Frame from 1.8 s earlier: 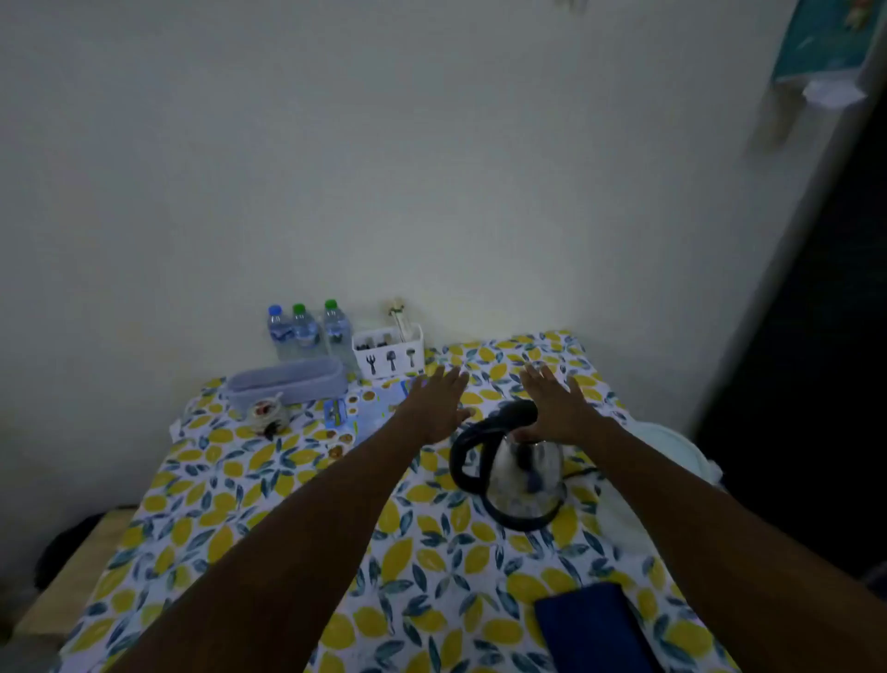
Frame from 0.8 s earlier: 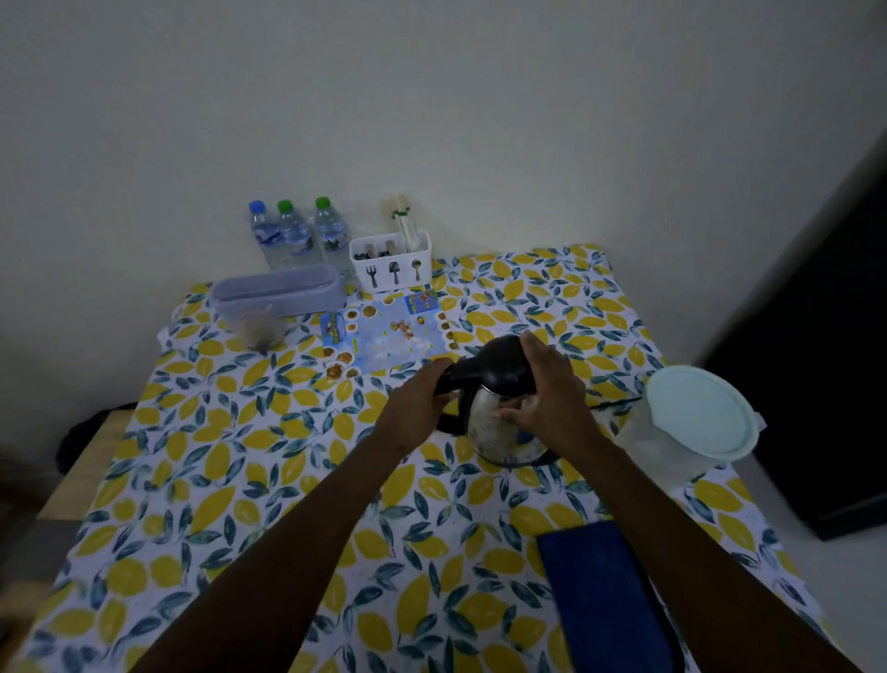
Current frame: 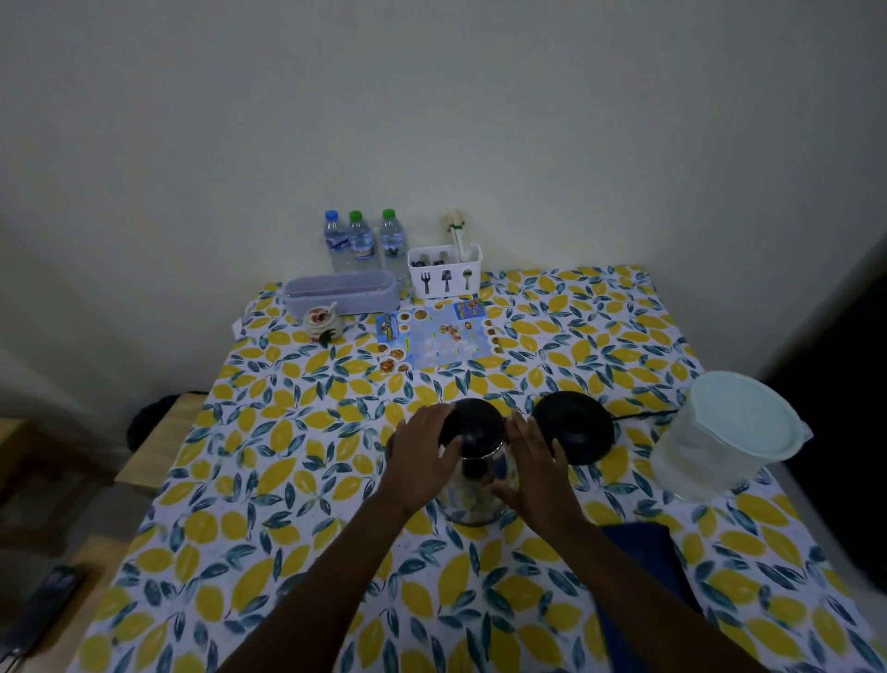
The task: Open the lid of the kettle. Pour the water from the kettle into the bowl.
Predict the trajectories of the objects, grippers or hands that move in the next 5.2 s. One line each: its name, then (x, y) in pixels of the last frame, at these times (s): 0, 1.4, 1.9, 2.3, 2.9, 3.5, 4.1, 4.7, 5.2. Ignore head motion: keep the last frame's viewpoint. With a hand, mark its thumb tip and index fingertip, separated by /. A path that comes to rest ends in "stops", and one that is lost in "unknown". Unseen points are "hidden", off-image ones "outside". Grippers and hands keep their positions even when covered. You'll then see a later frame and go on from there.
steel electric kettle with black lid and handle: (471, 462) (469, 464) (455, 453) stops
translucent plastic pitcher with mint lid: (726, 436) (726, 436) (726, 436) (726, 436) (728, 440) (691, 452) (580, 416) (566, 407) (567, 401)
left hand: (459, 434)/(450, 408) (397, 414)/(387, 382) (602, 495)/(605, 452) (728, 465)/(722, 419) (752, 476)/(739, 407) (721, 491)/(712, 415) (608, 439)/(565, 370) (581, 441)/(533, 367) (580, 432)/(525, 362)
right hand: (486, 479)/(511, 420) (496, 500)/(521, 443) (634, 540)/(684, 496) (783, 501)/(827, 469) (775, 416)/(786, 462) (738, 437)/(735, 457) (599, 359)/(633, 383) (562, 349)/(606, 361) (557, 341)/(599, 353)

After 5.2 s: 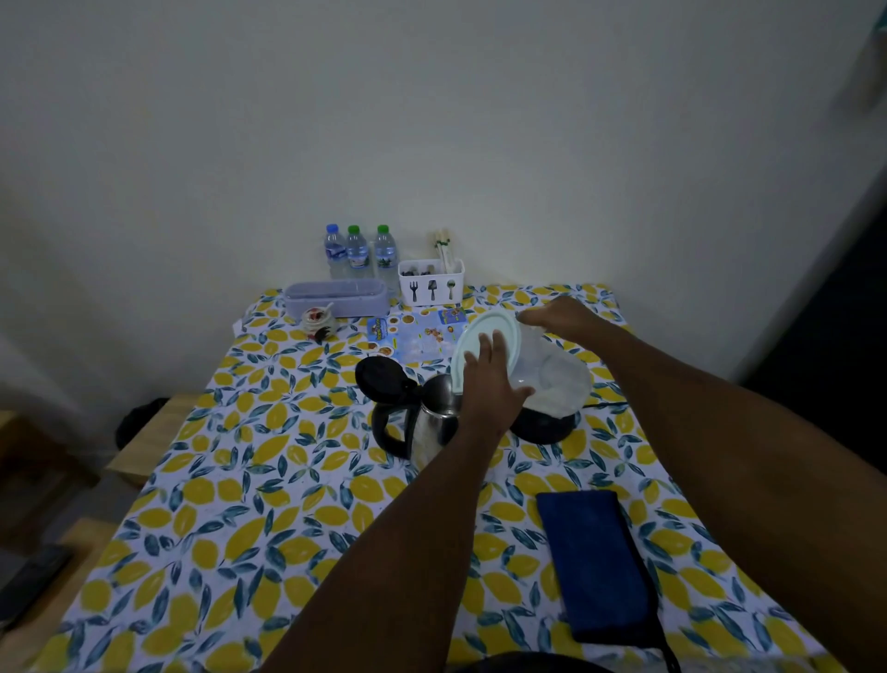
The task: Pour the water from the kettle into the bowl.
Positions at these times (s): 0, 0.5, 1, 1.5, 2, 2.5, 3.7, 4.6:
translucent plastic pitcher with mint lid: (525, 368) (521, 364) (522, 365) (522, 367) (524, 363) (521, 373) (642, 397) (660, 404)
left hand: (534, 390)/(491, 335) (529, 387)/(484, 333) (529, 390)/(484, 335) (530, 390)/(484, 336) (531, 388)/(484, 332) (528, 398)/(493, 337) (651, 425)/(668, 380) (614, 448)/(619, 417)
right hand: (517, 318)/(549, 326) (510, 315)/(538, 326) (507, 319)/(540, 326) (508, 318)/(538, 328) (510, 316)/(543, 325) (521, 322)/(542, 340) (686, 376)/(695, 395) (674, 438)/(688, 416)

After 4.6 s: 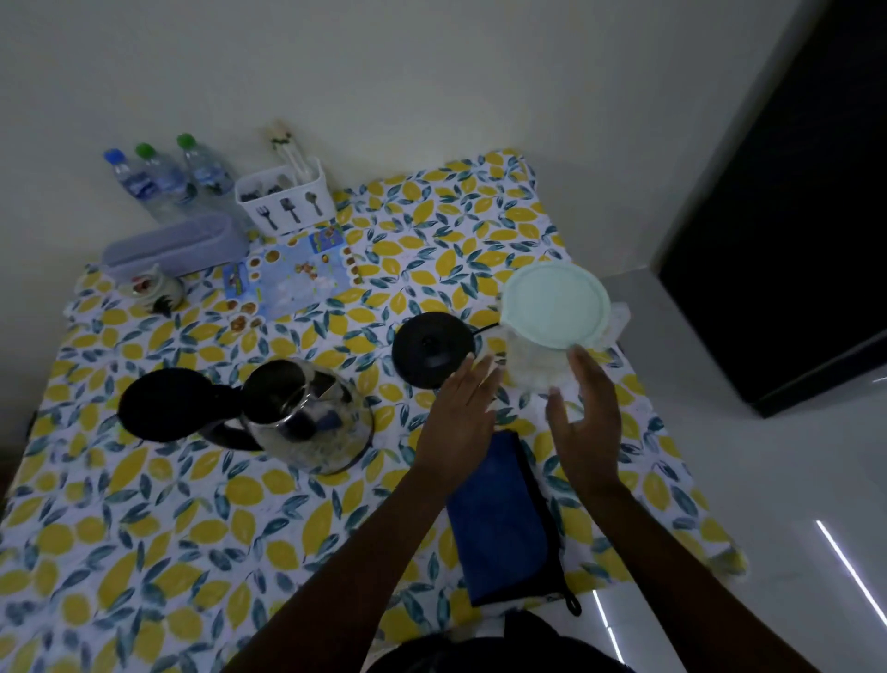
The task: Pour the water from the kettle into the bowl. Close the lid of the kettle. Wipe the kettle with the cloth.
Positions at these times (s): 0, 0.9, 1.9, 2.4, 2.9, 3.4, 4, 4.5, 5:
blue cloth with black edge: (504, 520) (504, 520) (504, 520) (497, 511) (499, 498) (380, 425) (284, 403) (277, 384) (344, 409)
left hand: (491, 408)/(494, 368) (171, 427)/(118, 400) (278, 416)/(294, 384) (376, 513)/(385, 475) (397, 520)/(404, 485) (303, 477)/(304, 442) (220, 416)/(212, 399) (237, 403)/(248, 392) (276, 398)/(264, 356)
right hand: (557, 387)/(575, 352) (305, 444)/(337, 368) (309, 445)/(338, 375) (446, 520)/(465, 467) (484, 509)/(481, 478) (378, 415)/(377, 388) (238, 376)/(264, 353) (273, 354)/(289, 363) (338, 367)/(331, 371)

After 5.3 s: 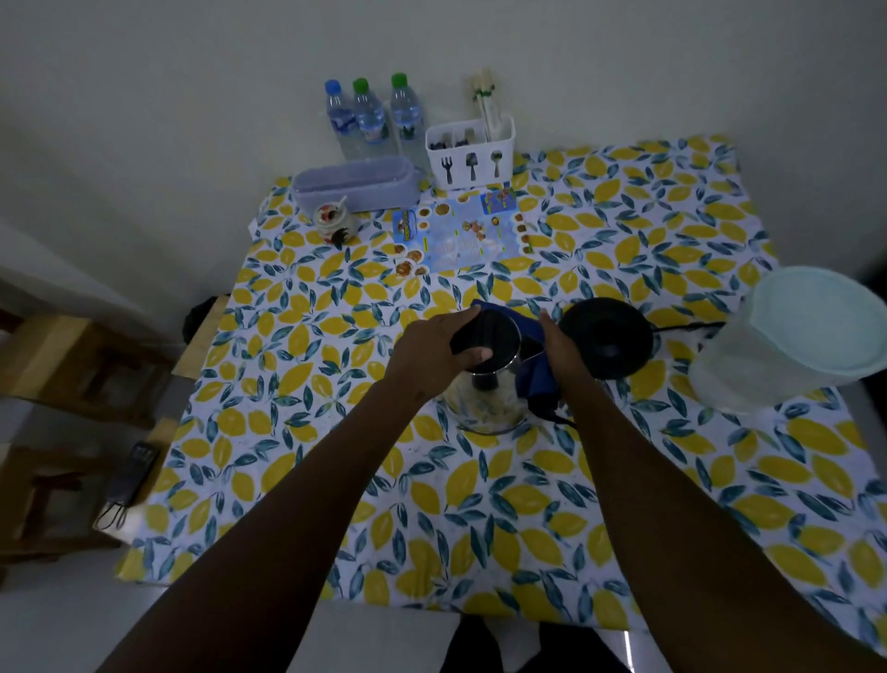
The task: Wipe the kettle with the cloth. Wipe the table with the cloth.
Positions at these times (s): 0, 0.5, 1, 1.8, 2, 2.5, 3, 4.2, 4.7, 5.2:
steel electric kettle with black lid and handle: (485, 372) (485, 366) (483, 370) (465, 321) (462, 319) stops
blue cloth with black edge: (534, 361) (497, 402) (516, 413) (565, 383) (564, 388) (552, 414) (475, 429) (553, 431) (512, 454) (527, 501)
left hand: (487, 351)/(473, 305) (486, 349)/(473, 305) (478, 364)/(458, 309) (412, 323)/(412, 315) (411, 320)/(407, 311) (428, 465)/(407, 418) (425, 469)/(392, 425) (444, 512)/(431, 469) (426, 528)/(414, 486) (422, 528)/(409, 488)
right hand: (546, 318)/(526, 338) (488, 394)/(523, 392) (531, 410)/(548, 388) (558, 405)/(570, 380) (542, 410)/(566, 381) (508, 413)/(517, 382) (445, 443)/(439, 412) (513, 446)/(519, 408) (479, 460)/(473, 429) (501, 535)/(494, 492)

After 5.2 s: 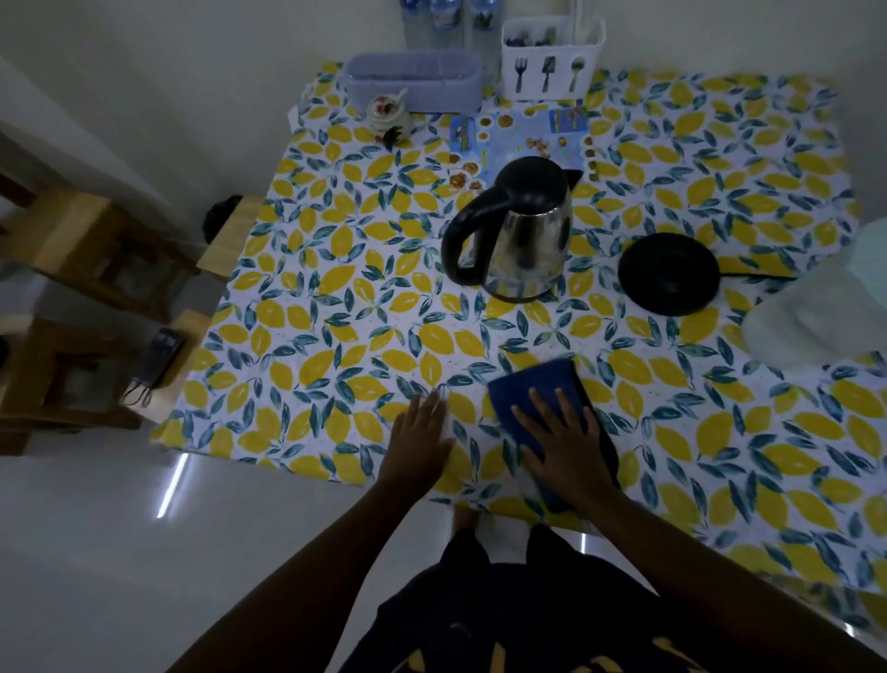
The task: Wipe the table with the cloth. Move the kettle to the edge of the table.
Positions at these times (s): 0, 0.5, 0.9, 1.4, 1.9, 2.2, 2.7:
steel electric kettle with black lid and handle: (523, 232) (523, 232) (523, 232) (523, 232) (521, 236) (545, 234) (695, 228)
blue cloth with black edge: (552, 427) (681, 457) (680, 458) (668, 461) stops
left hand: (457, 434)/(447, 397) (582, 445)/(583, 402) (582, 437)/(578, 391) (514, 285)/(506, 246) (478, 228)/(474, 202) (500, 222)/(501, 194) (657, 185)/(665, 162)
right hand: (532, 450)/(530, 411) (647, 458)/(681, 421) (642, 447)/(658, 416) (559, 285)/(594, 216) (530, 244)/(547, 166) (557, 238)/(584, 160) (709, 229)/(775, 155)

